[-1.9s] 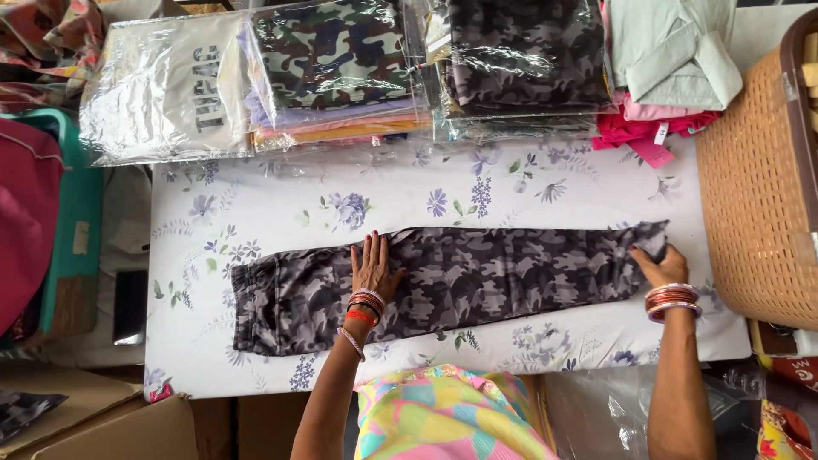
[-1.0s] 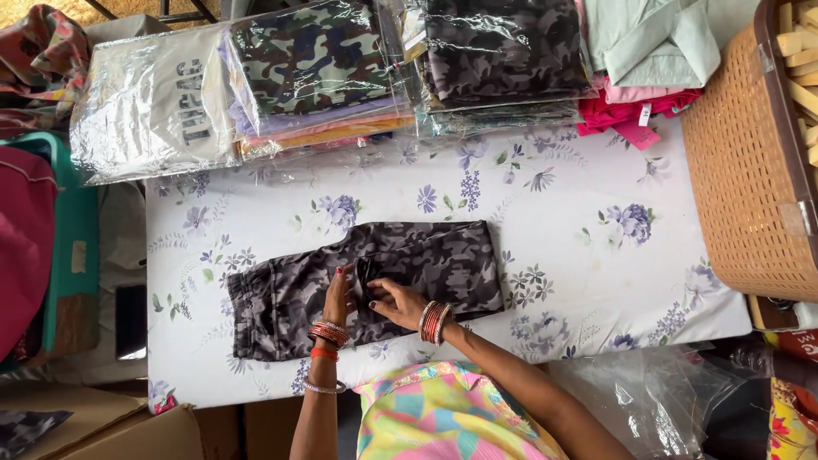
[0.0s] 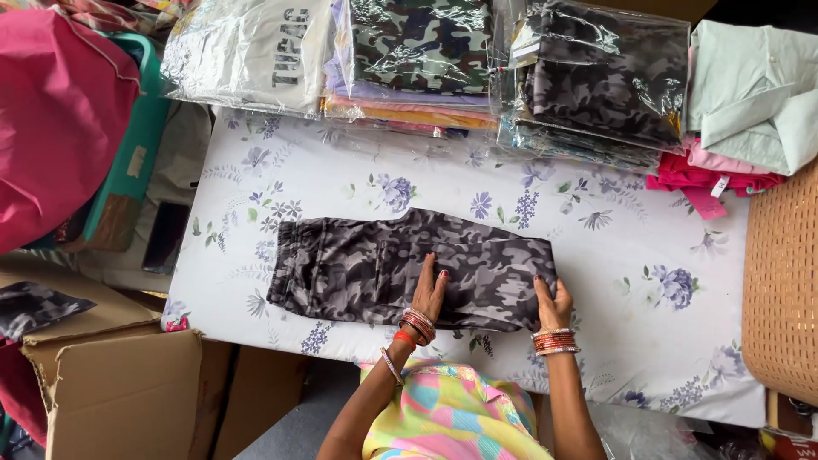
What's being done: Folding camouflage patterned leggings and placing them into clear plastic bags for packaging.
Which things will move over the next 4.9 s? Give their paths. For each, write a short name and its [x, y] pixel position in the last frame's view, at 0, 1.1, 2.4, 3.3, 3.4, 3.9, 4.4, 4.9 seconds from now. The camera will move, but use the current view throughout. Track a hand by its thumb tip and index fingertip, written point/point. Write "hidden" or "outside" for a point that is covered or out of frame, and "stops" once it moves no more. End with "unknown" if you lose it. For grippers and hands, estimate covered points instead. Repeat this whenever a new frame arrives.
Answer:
grey camouflage leggings: [415, 271] [472, 282] [461, 284] [401, 272] [400, 272] [385, 260] [403, 267] [404, 269]
left hand: [444, 274]/[428, 254] [466, 238]/[472, 228] [489, 272]/[482, 246] [428, 288]/[444, 283] [422, 298]/[438, 294] [364, 285]/[370, 293] [388, 246]/[375, 221] [382, 244]/[367, 220]
right hand: [536, 278]/[537, 278] [441, 326]/[442, 294] [588, 297]/[591, 290] [359, 271]/[369, 249] [359, 269]/[368, 247] [394, 258]/[393, 236] [440, 227]/[446, 222] [447, 223]/[455, 230]

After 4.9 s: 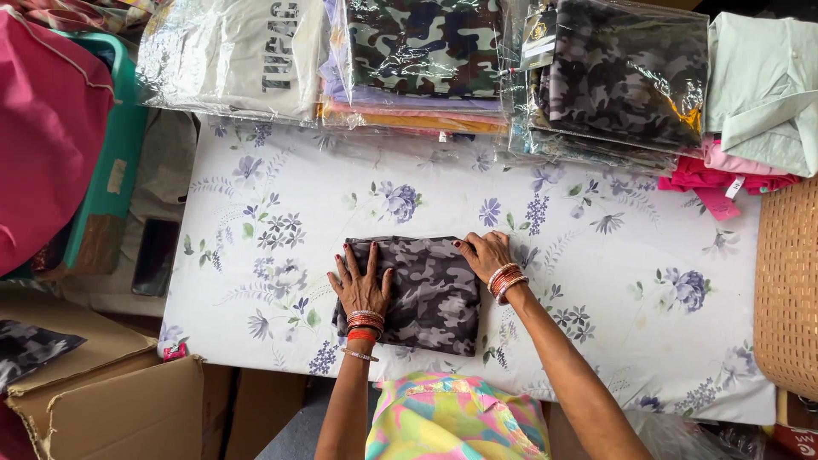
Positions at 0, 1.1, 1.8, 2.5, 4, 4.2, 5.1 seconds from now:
grey camouflage leggings: [414, 294] [475, 300] [484, 293] [490, 296] [478, 287] stops
left hand: [389, 269]/[371, 243] [383, 286]/[367, 267] [362, 294]/[334, 287] [370, 270]/[363, 255] [368, 266]/[343, 259] [365, 272]/[356, 257] [389, 247]/[377, 253]
right hand: [458, 242]/[466, 247] [593, 297]/[593, 295] [445, 333]/[456, 299] [390, 288]/[391, 265] [416, 237]/[415, 224] [420, 234]/[419, 227] [438, 236]/[434, 229]

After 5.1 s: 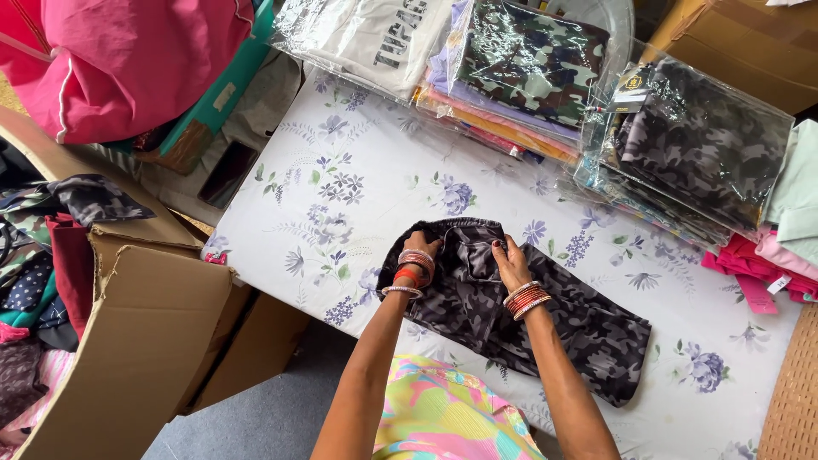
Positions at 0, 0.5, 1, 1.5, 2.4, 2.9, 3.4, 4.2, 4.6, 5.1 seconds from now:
left hand: [439, 241]/[426, 243] [390, 234]/[392, 237] [413, 243]/[413, 256] [384, 238]/[392, 236] [335, 211]/[322, 188] [352, 211]/[344, 193] [418, 269]/[428, 253] [476, 306]/[481, 271] [534, 332]/[532, 302] [530, 307]/[527, 289]
right hand: [493, 240]/[490, 235] [489, 238]/[485, 238] [489, 243]/[485, 242] [485, 244]/[482, 243] [419, 282]/[423, 250] [456, 323]/[454, 305] [561, 336]/[561, 325] [625, 363]/[658, 364] [616, 362]/[648, 371] [637, 368]/[655, 369]

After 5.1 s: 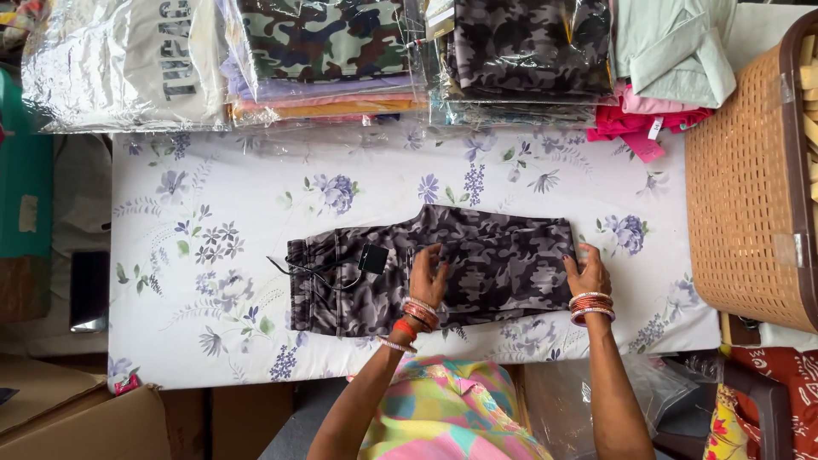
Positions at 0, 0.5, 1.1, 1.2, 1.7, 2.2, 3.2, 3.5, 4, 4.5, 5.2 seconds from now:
left hand: [444, 261]/[436, 244] [417, 220]/[418, 200] [421, 222]/[427, 212] [423, 227]/[430, 220] [435, 262]/[434, 249] [431, 276]/[434, 252] [429, 326]/[436, 262] [415, 318]/[421, 260] [419, 314]/[420, 257] [420, 266]/[411, 248] [421, 265]/[418, 258]
right hand: [561, 258]/[576, 249] [436, 257]/[434, 236] [431, 276]/[430, 257] [438, 281]/[432, 266] [435, 300]/[433, 283] [480, 250]/[483, 234] [476, 287]/[467, 258] [449, 309]/[433, 287] [445, 285]/[438, 278] [452, 242]/[450, 231] [438, 274]/[443, 255]

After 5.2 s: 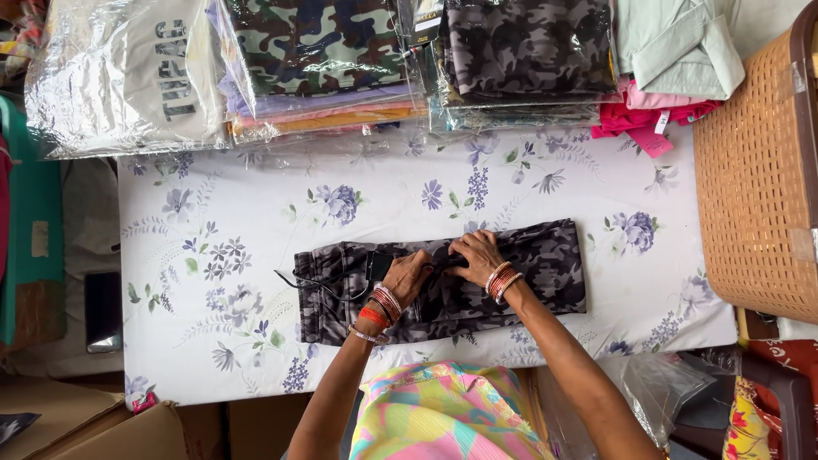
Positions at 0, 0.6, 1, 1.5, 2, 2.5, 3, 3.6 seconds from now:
grey camouflage leggings: [441, 286] [437, 284] [437, 282] [437, 280] [440, 273] [377, 271] [356, 276] [365, 283]
left hand: [429, 267]/[426, 259] [420, 257]/[413, 247] [446, 271]/[439, 240] [469, 282]/[446, 249] [436, 268]/[436, 252] [417, 292]/[437, 286] [368, 323]/[377, 329] [332, 267]/[317, 243]
right hand: [447, 273]/[452, 254] [447, 253]/[455, 230] [558, 256]/[590, 244] [568, 252]/[583, 253] [560, 241]/[551, 234] [342, 270]/[343, 250] [359, 269]/[352, 258] [393, 266]/[394, 232]

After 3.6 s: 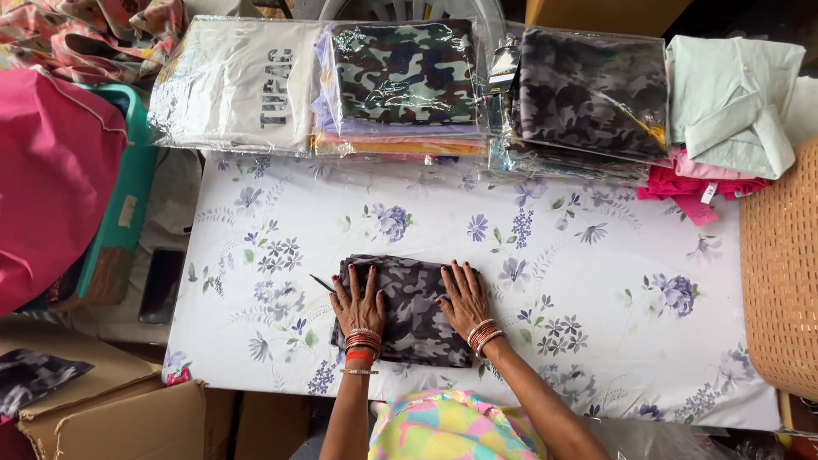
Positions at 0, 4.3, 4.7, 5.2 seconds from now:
grey camouflage leggings: [409, 310] [444, 264] [449, 269] [478, 315]
clear plastic bag: hidden outside outside [596, 352]
left hand: [380, 291]/[371, 265] [395, 292]/[389, 281] [403, 299]/[393, 276] [495, 332]/[512, 328]
right hand: [437, 299]/[444, 267] outside outside [507, 346]/[503, 345]

